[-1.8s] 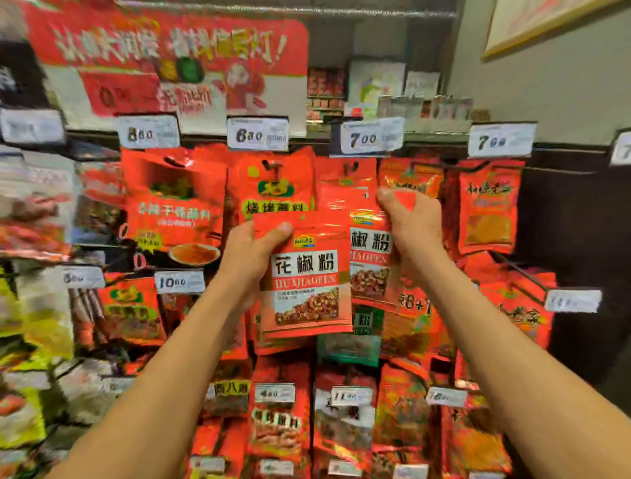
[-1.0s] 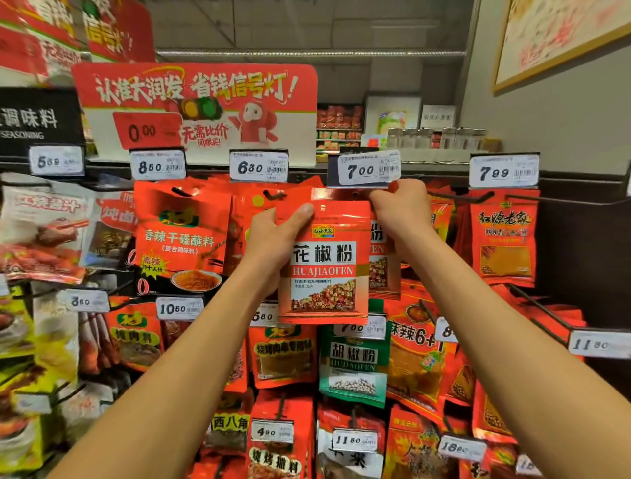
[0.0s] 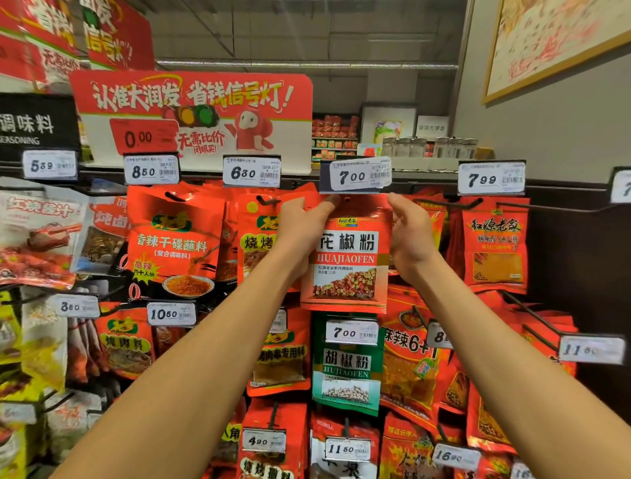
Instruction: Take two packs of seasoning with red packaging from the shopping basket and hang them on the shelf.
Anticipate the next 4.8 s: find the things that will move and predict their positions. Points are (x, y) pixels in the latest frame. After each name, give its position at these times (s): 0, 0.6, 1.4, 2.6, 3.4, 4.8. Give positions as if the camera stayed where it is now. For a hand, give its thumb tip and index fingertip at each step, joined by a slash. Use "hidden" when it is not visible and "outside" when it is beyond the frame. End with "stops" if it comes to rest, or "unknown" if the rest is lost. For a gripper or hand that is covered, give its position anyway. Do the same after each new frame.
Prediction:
red Sichuan pepper powder packet: (347, 255) (346, 247) (346, 233) stops
left hand: (339, 198)/(332, 206) (339, 199)/(327, 212) (322, 237)/(329, 237) outside outside outside
right hand: (380, 197)/(365, 202) (356, 206)/(356, 210) (396, 232)/(388, 234) outside outside outside

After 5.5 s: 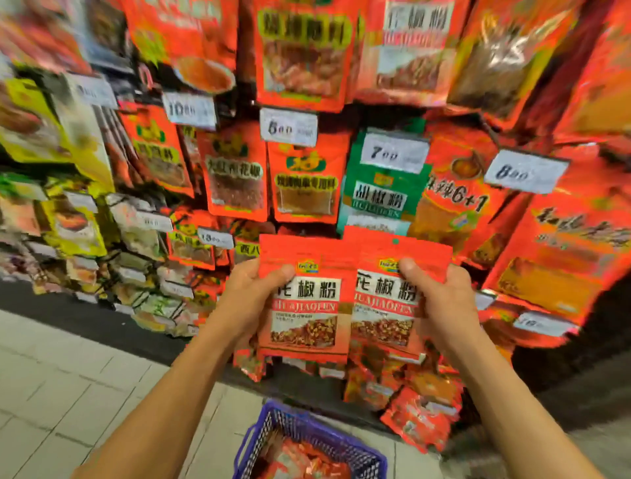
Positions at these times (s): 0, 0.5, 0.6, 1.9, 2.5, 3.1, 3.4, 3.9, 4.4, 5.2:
red Sichuan pepper powder packet: (307, 298) (305, 115) (295, 105) (339, 59) (421, 23) (410, 34) (411, 26) (410, 21) outside outside
red Sichuan pepper powder packet: (391, 294) (419, 82) (421, 42) (420, 35) hidden hidden hidden hidden hidden hidden
left hand: (291, 274)/(299, 269) (277, 48)/(292, 45) (270, 33)/(282, 33) outside outside outside outside outside (363, 9)/(373, 13) (284, 387)/(289, 390)
right hand: (399, 262)/(395, 258) outside outside outside outside outside outside outside (514, 6)/(503, 8) (380, 421)/(373, 423)

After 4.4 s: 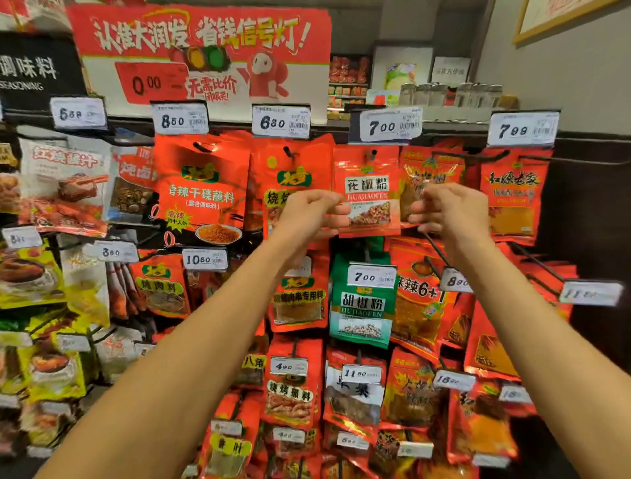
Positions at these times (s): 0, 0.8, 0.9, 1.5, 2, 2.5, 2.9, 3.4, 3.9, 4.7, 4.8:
red Sichuan pepper powder packet: hidden outside outside outside outside outside outside outside (331, 475) (321, 252) (323, 241)
red Sichuan pepper powder packet: hidden outside outside outside outside outside outside outside (389, 466) (404, 247) (400, 232)
left hand: (336, 198)/(344, 201) outside outside outside outside outside outside outside (322, 451)/(320, 444) (311, 201)/(314, 208) (313, 191)/(315, 198)
right hand: (427, 195)/(421, 198) outside outside outside outside outside outside outside (389, 431)/(381, 439) (409, 186)/(404, 211) (402, 172)/(398, 191)

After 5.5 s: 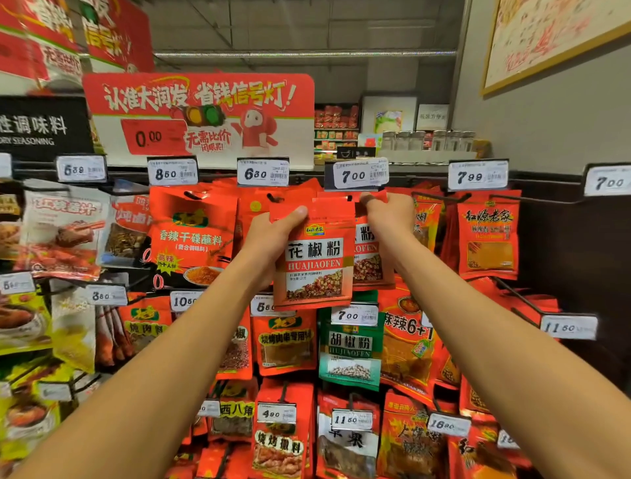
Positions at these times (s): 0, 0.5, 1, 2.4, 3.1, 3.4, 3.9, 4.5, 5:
red Sichuan pepper powder packet: (314, 254) (330, 256) (346, 241) (349, 231) hidden hidden hidden hidden hidden
red Sichuan pepper powder packet: (368, 242) (355, 201) hidden hidden hidden hidden hidden hidden hidden
left hand: (305, 209)/(305, 216) (324, 212)/(322, 217) (340, 198)/(339, 202) (330, 226)/(335, 225) outside outside outside outside outside
right hand: (365, 196)/(367, 212) (362, 192)/(367, 206) (366, 195)/(361, 207) (394, 220)/(385, 221) outside outside outside outside outside

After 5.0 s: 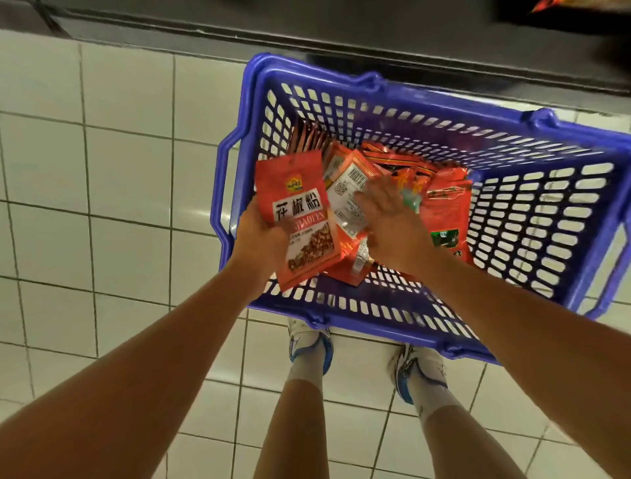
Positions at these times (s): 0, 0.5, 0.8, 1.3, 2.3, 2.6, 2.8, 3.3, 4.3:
red Sichuan pepper powder packet: (299, 217) (306, 239) (443, 229) hidden hidden hidden hidden hidden hidden
red Sichuan pepper powder packet: (351, 193) (395, 195) outside hidden hidden hidden hidden hidden hidden
left hand: (295, 222)/(296, 201) (293, 234)/(298, 216) (361, 71)/(384, 124) unknown
right hand: (373, 239)/(358, 190) (400, 185)/(393, 189) outside unknown

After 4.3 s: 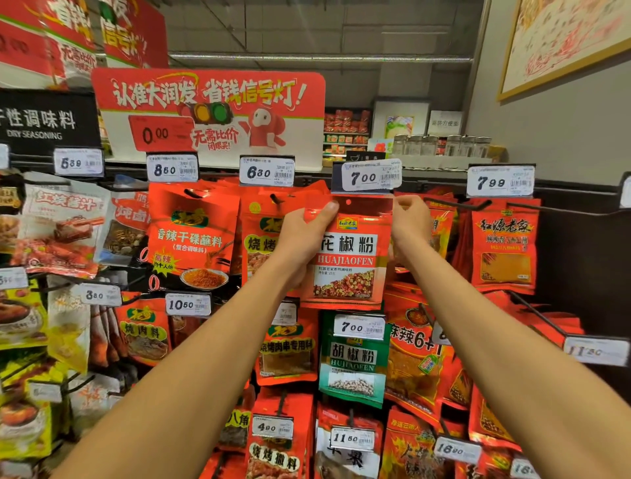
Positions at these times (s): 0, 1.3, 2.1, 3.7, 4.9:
left hand: (335, 205)/(332, 217) (341, 204)/(325, 214) (314, 291)/(317, 296) outside outside
right hand: (391, 197)/(390, 202) (367, 204)/(366, 212) (395, 310)/(390, 313) outside outside

